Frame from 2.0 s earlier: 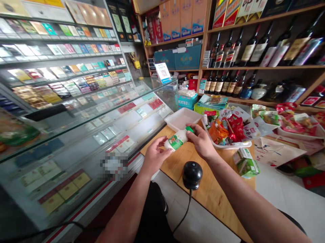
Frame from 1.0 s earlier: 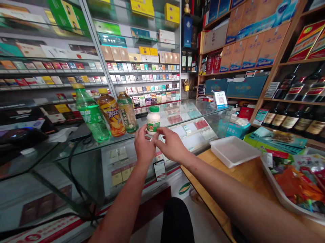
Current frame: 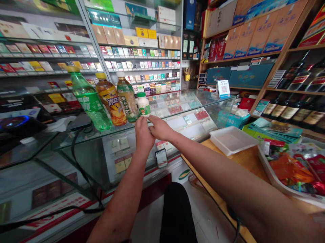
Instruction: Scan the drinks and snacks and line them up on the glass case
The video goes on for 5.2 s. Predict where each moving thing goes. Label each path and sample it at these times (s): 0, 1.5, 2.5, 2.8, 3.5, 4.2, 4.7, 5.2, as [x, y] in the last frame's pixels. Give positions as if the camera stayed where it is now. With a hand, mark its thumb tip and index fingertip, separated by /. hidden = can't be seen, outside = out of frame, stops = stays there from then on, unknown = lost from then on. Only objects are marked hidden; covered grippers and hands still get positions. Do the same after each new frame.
green drink carton: outside outside outside outside [291, 185] [267, 177] [263, 179] [259, 174]
left hand: [151, 129]/[150, 117] outside/[295, 241] outside outside [273, 180]/[273, 182] [253, 178]/[257, 182] unknown
right hand: [151, 127]/[145, 119] outside outside outside [302, 185]/[301, 177] [271, 175]/[273, 171] [266, 176]/[268, 173] [264, 171]/[265, 168]

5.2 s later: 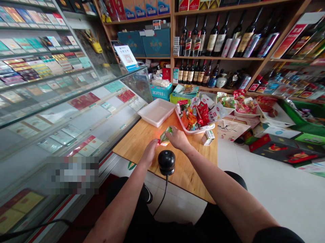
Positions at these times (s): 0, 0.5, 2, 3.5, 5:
green drink carton: [166, 136] [152, 129] outside outside outside
right hand: [166, 132]/[169, 129] [154, 130]/[159, 121] outside [13, 151]/outside [208, 136]/[212, 137]

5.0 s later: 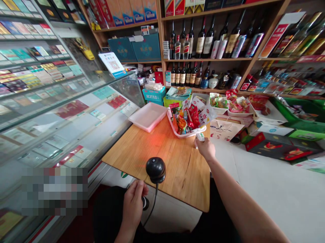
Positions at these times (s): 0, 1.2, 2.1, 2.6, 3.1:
white milk carton: [200, 138] [148, 146] [129, 145] [28, 168] hidden
left hand: [142, 181]/[146, 190] [151, 148]/[158, 147] [137, 147]/[138, 144] [102, 162]/[109, 150] [10, 172]/[12, 155]
right hand: [197, 139]/[203, 141] [155, 143]/[162, 146] [148, 139]/[151, 143] [109, 147]/[110, 148] outside/[8, 136]

